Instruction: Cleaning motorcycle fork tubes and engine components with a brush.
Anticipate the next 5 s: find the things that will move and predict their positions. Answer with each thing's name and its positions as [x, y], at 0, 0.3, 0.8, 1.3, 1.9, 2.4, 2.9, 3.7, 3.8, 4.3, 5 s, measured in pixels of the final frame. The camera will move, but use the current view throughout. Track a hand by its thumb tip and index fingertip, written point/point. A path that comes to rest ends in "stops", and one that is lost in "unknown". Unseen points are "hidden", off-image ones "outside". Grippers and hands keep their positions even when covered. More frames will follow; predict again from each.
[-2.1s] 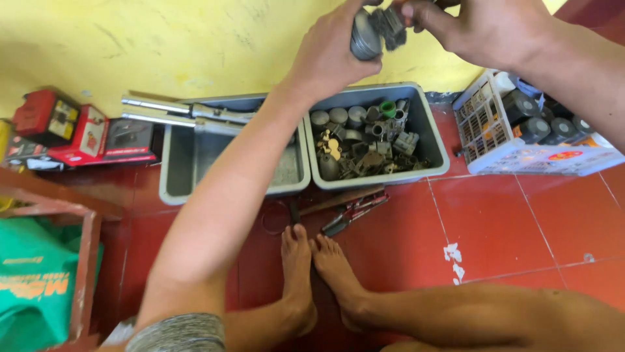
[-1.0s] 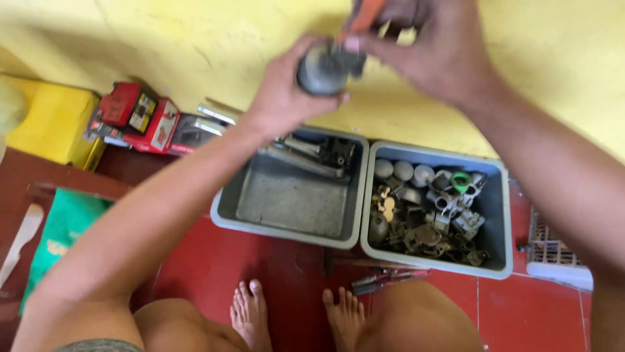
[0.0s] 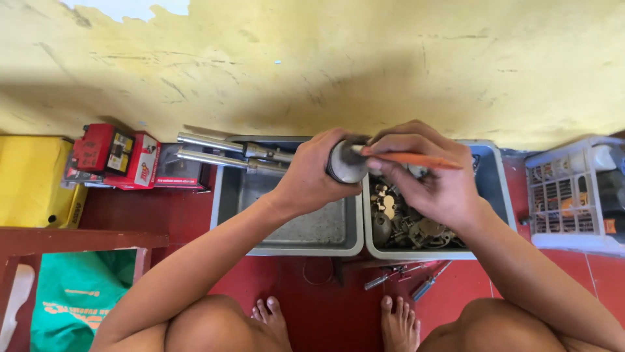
grey metal piston: [347, 162] [356, 162] [355, 172] [357, 178] [353, 161] [362, 169] [353, 162] [340, 157] [342, 162] [347, 152] [342, 159]
orange-handled brush: [404, 157] [415, 155] [414, 181] [420, 172] [390, 196] [422, 164] [413, 195] [415, 192] [421, 177] [400, 196] [400, 216]
left hand: [354, 188]/[357, 143] [362, 190]/[368, 137] [365, 201]/[370, 155] [381, 199]/[367, 150] [374, 186]/[368, 142] [387, 189]/[373, 143] [377, 187]/[366, 142] [340, 135]/[346, 124] [343, 133]/[353, 125] [332, 129]/[354, 113] [333, 132]/[351, 121]
right hand: [371, 165]/[377, 151] [381, 159]/[390, 146] [375, 193]/[380, 175] [382, 175]/[392, 162] [362, 190]/[362, 181] [384, 165]/[389, 157] [372, 194]/[372, 191] [374, 192]/[374, 178] [378, 177]/[384, 159] [370, 186]/[364, 174] [365, 206]/[359, 198]

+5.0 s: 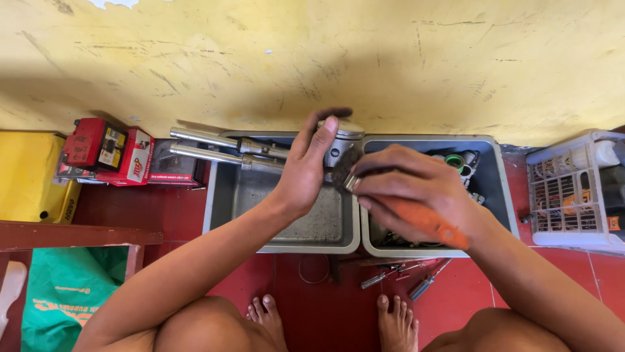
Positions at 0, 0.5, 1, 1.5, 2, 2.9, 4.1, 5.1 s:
grey metal piston: [341, 151] [342, 156] [341, 156] [343, 160] [339, 161] [338, 151] [327, 166] [341, 157]
orange-handled brush: [400, 208] [410, 180] [398, 203] [408, 194] [407, 174] [406, 173] [371, 185] [415, 170]
left hand: [331, 123]/[350, 112] [334, 125]/[352, 125] [324, 122]/[353, 128] [326, 125]/[355, 132] [324, 134]/[350, 127] [334, 114]/[342, 111] [311, 127]/[343, 142] [324, 120]/[352, 115]
right hand: [364, 199]/[358, 190] [374, 170]/[368, 160] [364, 202]/[356, 193] [369, 192]/[361, 186] [371, 183]/[367, 170] [370, 184]/[368, 175] [347, 186]/[338, 172] [380, 178]/[377, 164]

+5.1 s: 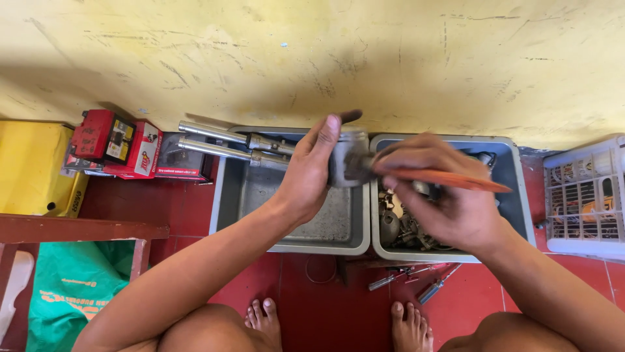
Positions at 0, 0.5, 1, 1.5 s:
grey metal piston: [348, 157] [315, 174] hidden hidden
orange-handled brush: [426, 176] [378, 189] [323, 229] [308, 232]
left hand: [332, 118]/[361, 113] [322, 176]/[319, 148] [240, 221]/[247, 198] [240, 185]/[240, 177]
right hand: [388, 182]/[386, 168] [364, 204]/[350, 189] [327, 229]/[328, 223] [311, 233]/[310, 229]

